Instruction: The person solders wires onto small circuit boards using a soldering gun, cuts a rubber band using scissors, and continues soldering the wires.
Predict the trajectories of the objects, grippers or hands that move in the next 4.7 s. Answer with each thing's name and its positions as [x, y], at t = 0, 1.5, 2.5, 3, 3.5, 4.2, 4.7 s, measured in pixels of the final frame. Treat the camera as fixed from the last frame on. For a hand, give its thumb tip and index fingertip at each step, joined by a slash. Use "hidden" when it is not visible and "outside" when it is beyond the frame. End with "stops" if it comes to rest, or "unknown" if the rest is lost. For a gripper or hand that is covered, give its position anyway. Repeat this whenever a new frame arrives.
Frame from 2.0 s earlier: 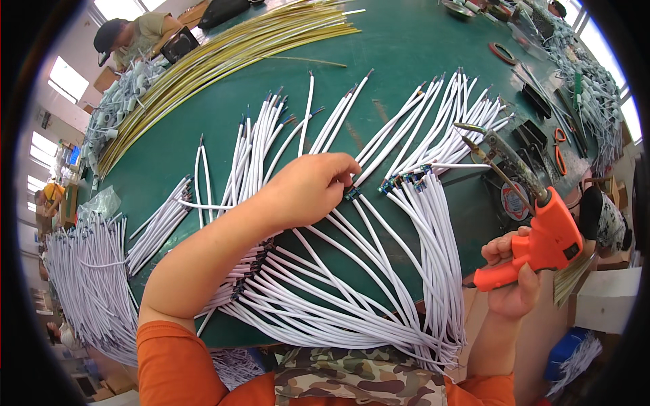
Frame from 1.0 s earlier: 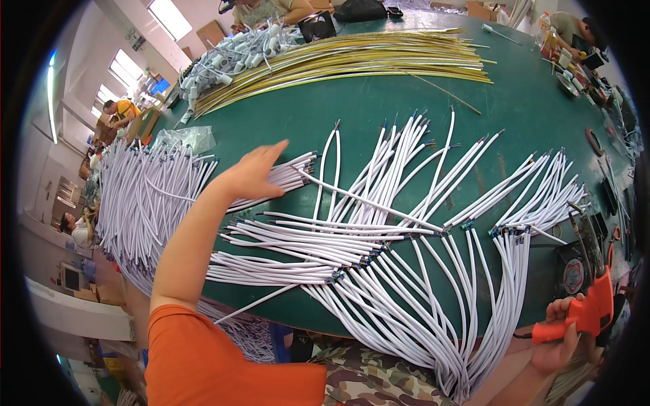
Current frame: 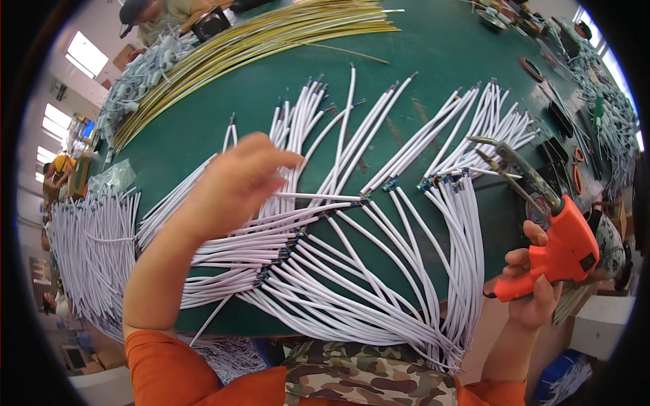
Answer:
orange soldering gun: [565, 235] [480, 227] [476, 225] [479, 217] [477, 220] [496, 217] [514, 221]
left hand: [272, 180]/[289, 163] [364, 201]/[377, 193] unknown
right hand: [544, 278]/[543, 228] [476, 271]/[478, 239] [474, 273]/[476, 242] [477, 258]/[478, 220] [475, 264]/[477, 240] [488, 269]/[497, 220] [505, 266]/[506, 226]

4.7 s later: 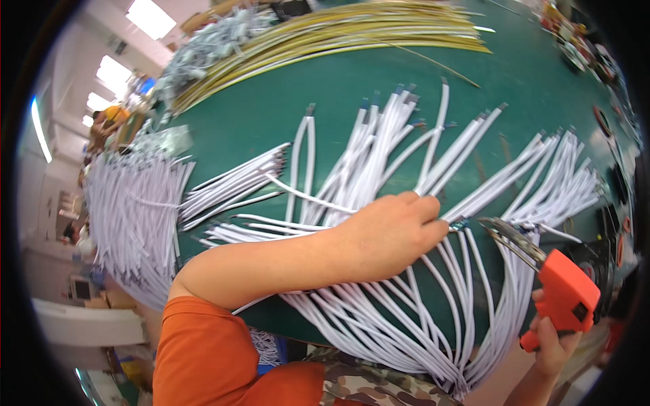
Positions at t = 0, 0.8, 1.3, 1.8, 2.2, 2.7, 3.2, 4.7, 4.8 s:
orange soldering gun: [561, 282] [570, 282] [557, 282] [557, 280] [555, 281] [543, 274] [537, 270] [525, 271] [526, 271]
left hand: [418, 241]/[436, 227] [262, 199]/[265, 191] [416, 228]/[441, 213] [451, 209]/[464, 183] [442, 217]/[448, 193] [427, 233]/[442, 224] [422, 236]/[440, 228] [414, 234]/[441, 227] [415, 233]/[441, 227]
right hand: [540, 323]/[552, 284] [549, 323]/[562, 281] [540, 324]/[552, 285] [541, 321]/[555, 281] [535, 323]/[546, 288] [528, 319]/[536, 283] [527, 311]/[532, 276] [514, 314]/[523, 282] [517, 316]/[526, 280]

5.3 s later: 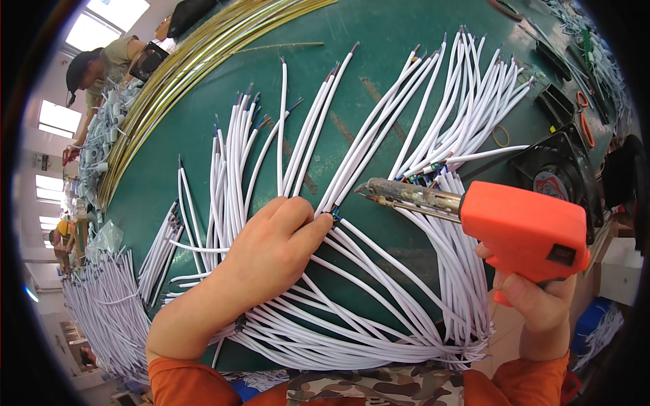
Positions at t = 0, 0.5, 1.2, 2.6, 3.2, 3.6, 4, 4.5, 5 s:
orange soldering gun: [508, 221] [578, 223] [587, 236] [575, 221] [574, 225] [571, 229] [565, 242] [535, 238] [513, 230]
small circuit board with white wires: hidden [403, 188] [355, 213] stops
white wire: [206, 251] [240, 247] [213, 251] [250, 232] [264, 235] [264, 235] [264, 235] hidden hidden
left hand: [306, 237]/[329, 220] [378, 211]/[389, 193] [339, 229]/[346, 222] [156, 225]/[153, 215] [187, 273]/[192, 262] [183, 233]/[185, 225] [156, 227]/[158, 211] [318, 232]/[328, 204] [330, 227]/[340, 215]
right hand: [504, 284]/[508, 228] [564, 283]/[565, 216] [568, 298]/[574, 229] [565, 275]/[561, 223] [557, 284]/[559, 223] [552, 290]/[561, 218] [544, 306]/[551, 235] [522, 298]/[519, 241] [513, 288]/[503, 243]

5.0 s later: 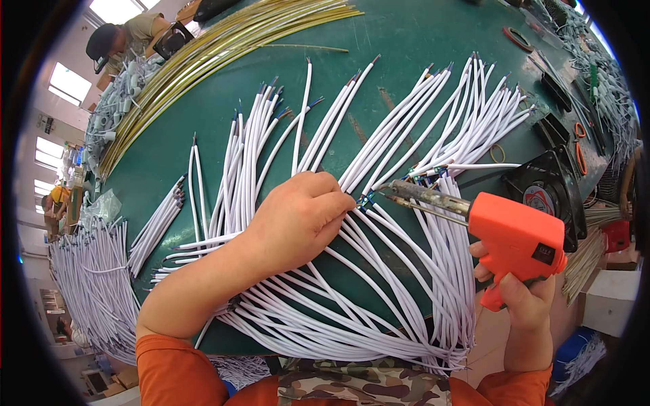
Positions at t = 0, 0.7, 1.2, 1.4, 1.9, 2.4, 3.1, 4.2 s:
orange soldering gun: [505, 229] [482, 233] [480, 232] [478, 233] [475, 235] [474, 239] [491, 234] [538, 236]
left hand: [338, 215]/[349, 205] [337, 228]/[355, 212] [335, 226]/[355, 211] [335, 227]/[355, 210] [334, 224]/[357, 210] [336, 223]/[357, 209] [335, 221]/[355, 209] [332, 210]/[360, 197]
right hand: [503, 280]/[495, 242] [484, 282]/[479, 240] [481, 280]/[476, 238] [479, 282]/[474, 242] [479, 280]/[474, 248] [473, 289]/[471, 241] [487, 286]/[482, 250] [531, 290]/[531, 235]

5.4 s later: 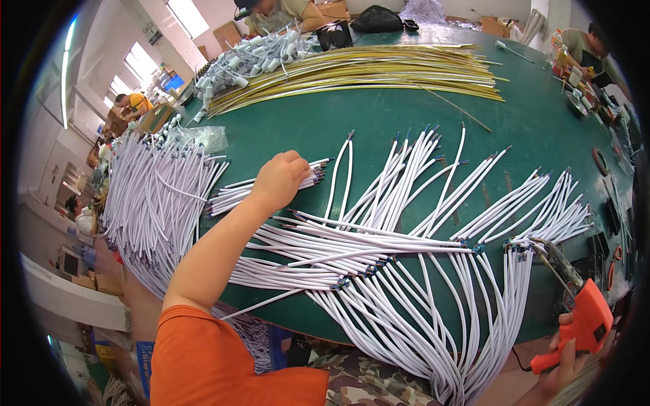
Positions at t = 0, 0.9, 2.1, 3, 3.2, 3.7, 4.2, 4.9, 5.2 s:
orange soldering gun: [587, 310] [564, 308] [537, 294] [532, 298] [532, 296] [545, 292] [584, 308] [590, 343] [589, 347]
small circuit board with white wires: [477, 248] [477, 248] [480, 249] [479, 251] [480, 248] [471, 254] [460, 260] stops
left hand: [307, 172]/[305, 169] [466, 242]/[474, 232] [461, 250]/[476, 248] stops
right hand: [572, 341]/[580, 313] [550, 339]/[559, 309] [529, 321]/[533, 301] [520, 329]/[530, 304] [521, 328]/[531, 301] [538, 320]/[541, 296] [571, 337]/[578, 308] [573, 372]/[587, 339] [572, 375]/[583, 343]

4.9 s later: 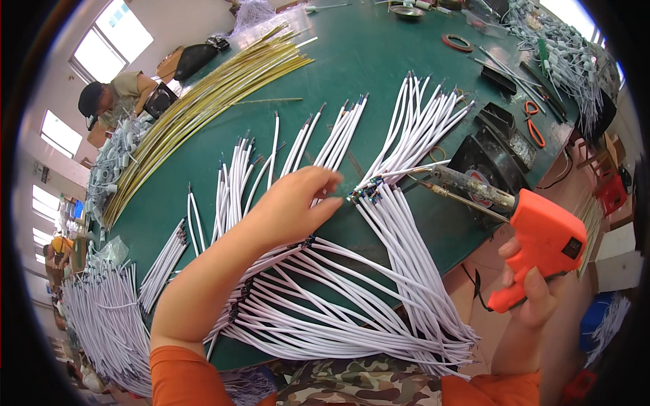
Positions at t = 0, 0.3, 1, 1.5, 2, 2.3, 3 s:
orange soldering gun: [538, 225] [542, 229] [535, 227] [534, 220] [535, 222] [533, 222] [522, 216]
small circuit board with white wires: [352, 197] [346, 196] [313, 211] [328, 204] [320, 204] [330, 216] [330, 217]
left hand: [334, 205]/[337, 186] [350, 205]/[352, 186] [309, 212]/[319, 205] [329, 205]/[328, 192] [324, 186]/[329, 174] [320, 203]/[331, 190] [318, 218]/[335, 205]
right hand: [535, 273]/[532, 222] [537, 276]/[531, 228] [529, 274]/[524, 223] [527, 269]/[524, 220] [527, 273]/[523, 219] [526, 268]/[521, 219] [517, 265]/[512, 216]

